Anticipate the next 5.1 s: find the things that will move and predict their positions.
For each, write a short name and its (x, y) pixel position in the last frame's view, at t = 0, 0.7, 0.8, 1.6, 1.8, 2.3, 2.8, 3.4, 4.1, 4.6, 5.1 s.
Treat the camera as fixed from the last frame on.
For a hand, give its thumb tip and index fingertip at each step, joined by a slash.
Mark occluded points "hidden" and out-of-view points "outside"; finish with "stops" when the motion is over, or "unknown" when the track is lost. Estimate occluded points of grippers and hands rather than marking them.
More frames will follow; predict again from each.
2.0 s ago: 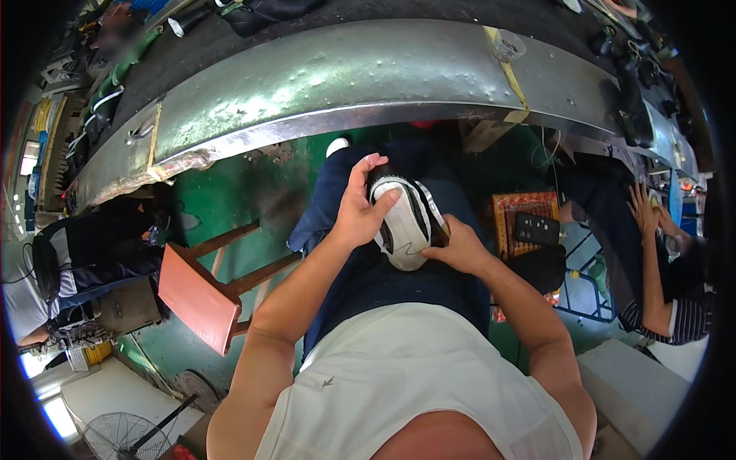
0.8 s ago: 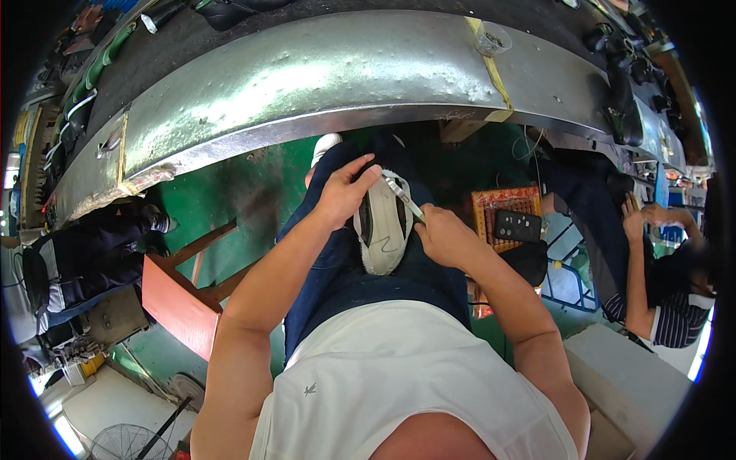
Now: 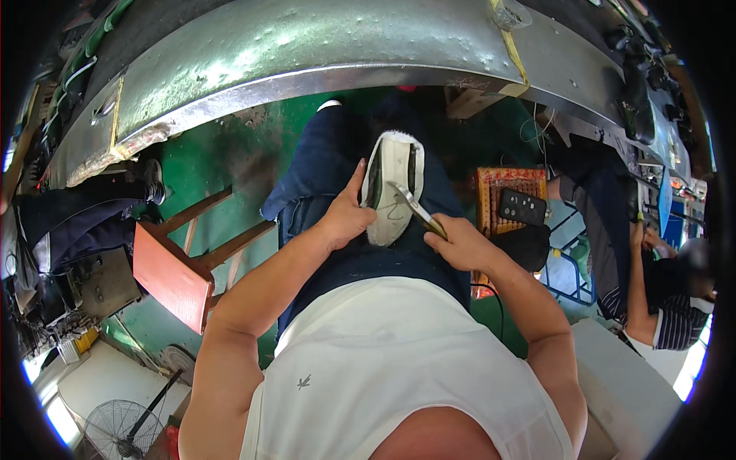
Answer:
metal lasting pliers: (419, 212) (416, 202) (405, 203) (396, 192) (396, 191) (408, 213) (414, 182) (430, 170) (407, 167) (430, 204) (456, 199)
left hand: (375, 212)/(362, 166) (394, 228)/(359, 183) (392, 227)/(354, 186) (395, 225)/(359, 187) (379, 214)/(360, 183) (361, 176)/(360, 171) (370, 181)/(357, 168) (382, 192)/(378, 161) (388, 204)/(376, 167) (387, 223)/(368, 166) (422, 168)/(457, 125)
right hand: (429, 239)/(434, 233) (452, 223)/(448, 206) (439, 226)/(445, 216) (435, 204)/(445, 201) (421, 207)/(431, 197) (420, 233)/(426, 223) (443, 200)/(431, 170) (442, 198)/(448, 195) (418, 185)/(428, 199) (436, 218)/(434, 228) (457, 212)/(443, 217)

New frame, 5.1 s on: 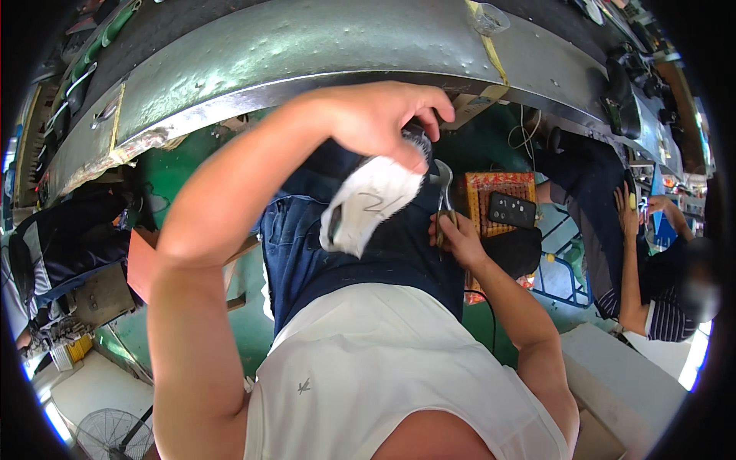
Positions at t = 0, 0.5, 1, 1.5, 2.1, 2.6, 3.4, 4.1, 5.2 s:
black ankle boot with white insole: (375, 195) (390, 195) (397, 194) (403, 193) (388, 191) (387, 189) (389, 191) (390, 189) (383, 180)
metal lasting pliers: (444, 201) (419, 220) (427, 202) (423, 200) (400, 212) (403, 195) (413, 206) (423, 163) (468, 166)
left hand: (405, 165)/(438, 124) (367, 209)/(364, 201) (375, 209)/(372, 210) (379, 209)/(377, 209) (372, 183)/(366, 163) (378, 188)/(359, 156) (382, 192)/(386, 156) (386, 190)/(381, 156) (394, 160)/(384, 156)
right hand: (445, 213)/(432, 220) (434, 250)/(430, 231) (451, 229)/(461, 224) (448, 224)/(462, 223) (400, 231)/(410, 232) (406, 216)/(404, 213) (409, 209)/(402, 223) (420, 163)/(423, 185) (463, 200)/(459, 190)

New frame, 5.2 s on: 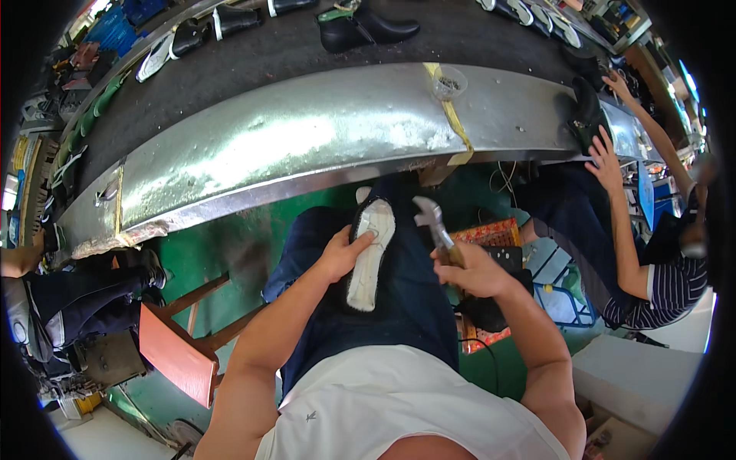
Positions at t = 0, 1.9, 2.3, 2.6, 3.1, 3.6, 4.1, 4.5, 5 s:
black ankle boot with white insole: (370, 251) outside outside outside outside hidden hidden hidden hidden
metal lasting pliers: (440, 236) outside outside (361, 103) (424, 252) (452, 235) (334, 280) (330, 266) (356, 259)
black ankle boot with white insole: hidden outside outside (214, 194) (364, 284) (347, 277) (303, 287) (308, 280) (326, 267)
left hand: (374, 238)/(366, 232) (276, 109)/(274, 96) (213, 52)/(257, 54) (113, 221)/(175, 154) (363, 293)/(355, 237) (357, 257)/(355, 217) (285, 263)/(278, 232) (294, 263)/(281, 238) (308, 246)/(298, 218)
right hand: (438, 269)/(436, 259) outside outside (380, 145)/(390, 132) (445, 263)/(443, 252) (443, 269)/(436, 265) (342, 307)/(337, 306) (339, 281)/(345, 278) (359, 277)/(359, 277)

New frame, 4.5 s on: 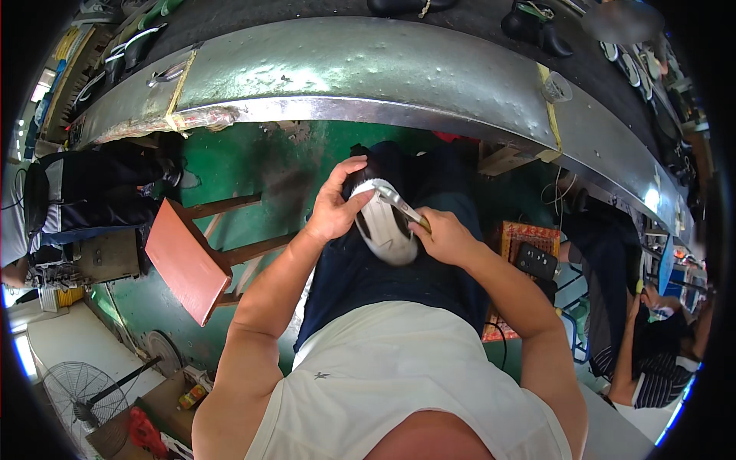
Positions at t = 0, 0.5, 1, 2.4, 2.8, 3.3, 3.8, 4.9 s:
metal lasting pliers: (406, 209) (434, 211) (429, 209) (447, 181) (440, 217) (450, 211) (493, 199) (485, 208)
black ankle boot with white insole: (382, 216) (402, 209) (408, 208) (420, 226) (419, 227) (423, 218) (441, 234) (428, 262)
left hand: (372, 194)/(369, 165) (392, 182)/(389, 152) (400, 184)/(394, 150) (397, 183)/(420, 195) (404, 184)/(425, 194) (390, 179)/(405, 183) (309, 267)/(313, 273) (433, 262)/(416, 229)
right hand: (411, 227)/(416, 226) (433, 228)/(430, 229) (436, 225)/(443, 222) (442, 195)/(431, 198) (422, 257)/(444, 213) (432, 250)/(452, 202) (458, 252)/(481, 214) (462, 216)/(456, 217)

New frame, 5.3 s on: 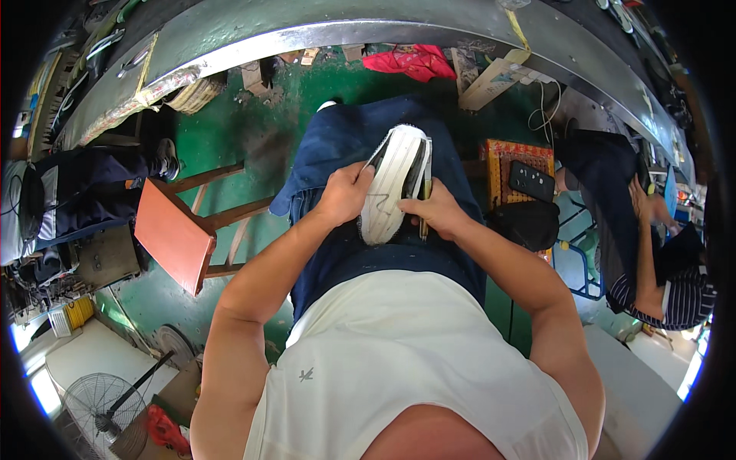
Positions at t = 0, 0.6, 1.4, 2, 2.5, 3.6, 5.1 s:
metal lasting pliers: (425, 190) (448, 205) (416, 183) (436, 179) (423, 143) (449, 170) (452, 178)
black ankle boot with white insole: (394, 184) (401, 179) (404, 173) (409, 171) (407, 172) (404, 154) (421, 174)
left hand: (370, 169)/(376, 171) (398, 215)/(377, 165) (366, 153)/(380, 158) (393, 165)/(387, 140) (403, 179)/(410, 148) (377, 192)/(375, 141) (396, 164)/(395, 152)
right hand: (400, 198)/(403, 188) (460, 229)/(456, 216) (428, 198)/(435, 193) (451, 189)/(453, 179) (433, 155)/(442, 160) (448, 184)/(443, 196) (474, 199)/(488, 199)

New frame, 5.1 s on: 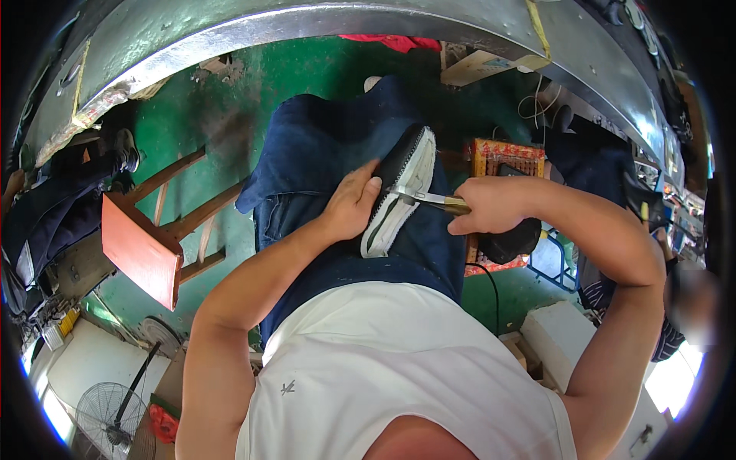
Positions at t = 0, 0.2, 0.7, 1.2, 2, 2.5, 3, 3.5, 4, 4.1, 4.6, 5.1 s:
metal lasting pliers: (434, 200) (422, 199) (414, 201) (426, 188) (432, 151) (429, 178) (407, 222) (401, 212) (418, 242) (422, 247) (407, 226) (427, 179)
black ankle boot with white insole: (398, 190) (389, 187) (382, 173) (391, 178) (393, 178) (386, 176) (390, 178) (385, 174) (397, 179) (397, 179) (392, 181) (401, 176)
left hand: (369, 179)/(367, 161) (371, 193)/(366, 163) (377, 202)/(365, 143) (383, 191)/(363, 140) (391, 184)/(403, 151) (391, 183)/(366, 136) (394, 183)/(378, 140) (386, 176)/(375, 134) (390, 210)/(363, 155) (391, 207)/(363, 153) (378, 229)/(351, 167) (390, 222)/(363, 160)
right hand: (457, 230)/(472, 226) (449, 212)/(452, 199) (431, 217)/(427, 196) (426, 210)/(432, 215) (431, 161)/(434, 182) (434, 208)/(441, 214) (427, 243)/(430, 231) (410, 223)/(419, 209) (431, 254)/(440, 243) (435, 254)/(444, 244) (414, 236)/(424, 231) (432, 199)/(435, 208)

